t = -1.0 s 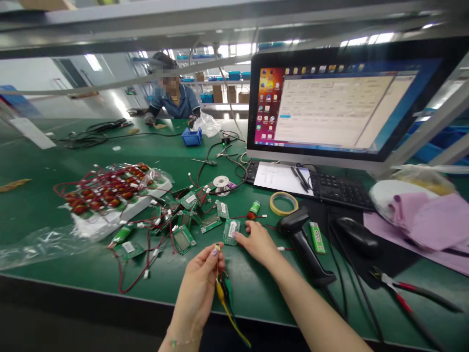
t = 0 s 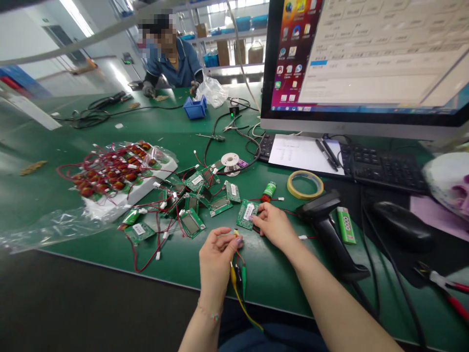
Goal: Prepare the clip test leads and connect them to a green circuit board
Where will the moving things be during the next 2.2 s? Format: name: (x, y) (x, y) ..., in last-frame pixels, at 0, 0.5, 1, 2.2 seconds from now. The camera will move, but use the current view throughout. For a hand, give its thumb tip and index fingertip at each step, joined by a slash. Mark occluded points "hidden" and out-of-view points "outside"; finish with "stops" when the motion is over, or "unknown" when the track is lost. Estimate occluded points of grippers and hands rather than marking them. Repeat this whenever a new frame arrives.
left hand: (240, 237)/(230, 231) (236, 239)/(237, 235) (235, 241)/(235, 243) (241, 249)/(246, 247)
right hand: (252, 217)/(256, 213) (241, 233)/(244, 233) (241, 226)/(245, 230) (244, 225)/(253, 225)

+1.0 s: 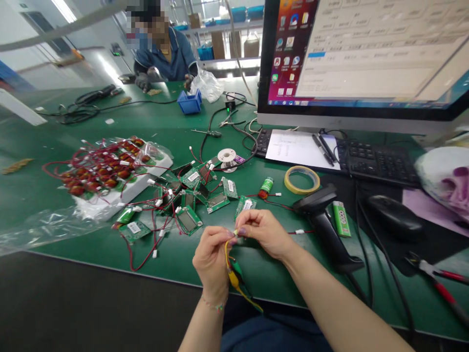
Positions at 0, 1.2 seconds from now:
green circuit board with barcode label: (245, 206) (241, 216)
left hand: (233, 236)/(232, 238) (238, 244)/(243, 242)

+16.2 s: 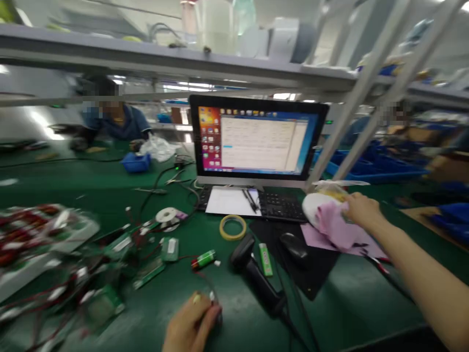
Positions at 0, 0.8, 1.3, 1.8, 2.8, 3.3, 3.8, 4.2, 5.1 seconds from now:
green battery pack with red wire: hidden hidden (193, 262) (169, 283) (178, 280) (177, 280) (175, 282) (175, 284) (169, 286)
green circuit board with display and barcode label: (170, 249) (170, 250) (195, 219) (205, 239) (208, 251) (208, 251) (208, 251) (208, 251) (203, 246)
right hand: (337, 208)/(339, 202) (168, 270)/(154, 243) (180, 216)/(188, 219) (205, 252)/(194, 240) (183, 317)/(178, 321) (184, 319)/(181, 321) (185, 319)/(184, 322) (190, 317)/(185, 324) (199, 254)/(205, 242)

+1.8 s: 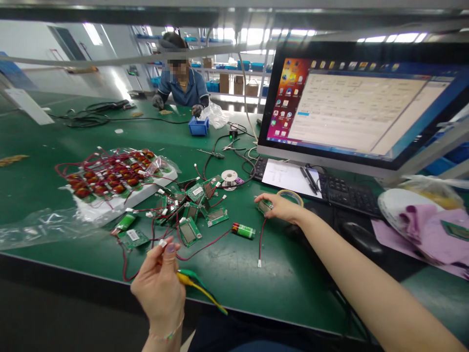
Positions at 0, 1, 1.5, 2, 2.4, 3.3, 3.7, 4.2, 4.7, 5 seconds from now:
yellow and green clip test leads: (185, 279) (230, 328) (238, 325) (230, 326) (232, 326) (233, 274) (233, 282) (242, 287) (244, 284) (242, 293)
green circuit board with display and barcode label: (265, 205) (269, 216) (269, 216) (269, 216) (269, 216) (264, 211) (254, 222) (265, 240) (263, 244) (265, 246)
left hand: (179, 242)/(172, 238) (247, 264)/(249, 263) (246, 262)/(245, 265) (246, 264)/(249, 270) (248, 264)/(252, 271) (228, 240)/(212, 218) (230, 241)/(230, 236) (242, 246)/(243, 242) (244, 244)/(241, 248) (245, 255)/(245, 255)
right hand: (267, 216)/(257, 203) (254, 259)/(248, 260) (253, 261)/(249, 262) (253, 262)/(250, 263) (255, 261)/(250, 265) (262, 217)/(266, 208) (253, 229)/(255, 214) (272, 258)/(274, 231) (271, 261)/(270, 234) (276, 261)/(270, 233)

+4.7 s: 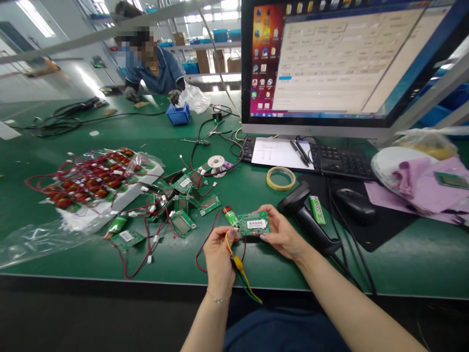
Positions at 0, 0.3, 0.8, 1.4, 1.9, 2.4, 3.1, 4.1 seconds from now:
yellow and green clip test leads: (238, 264) (236, 273) (238, 296) (240, 296) (243, 292) (246, 290) (248, 289) (252, 287)
green circuit board with display and barcode label: (254, 224) (256, 225) (250, 237) (240, 235) (246, 232) stops
left hand: (234, 227)/(233, 231) (237, 237)/(236, 237) (240, 269)/(251, 264) (241, 270)/(251, 263) (242, 265)/(251, 258) (247, 261)/(254, 256) (249, 259)/(253, 254) (252, 254)/(255, 254)
right hand: (261, 239)/(260, 213) (266, 239)/(260, 212) (258, 238)/(246, 225) (250, 233)/(238, 222) (253, 230)/(240, 221) stops

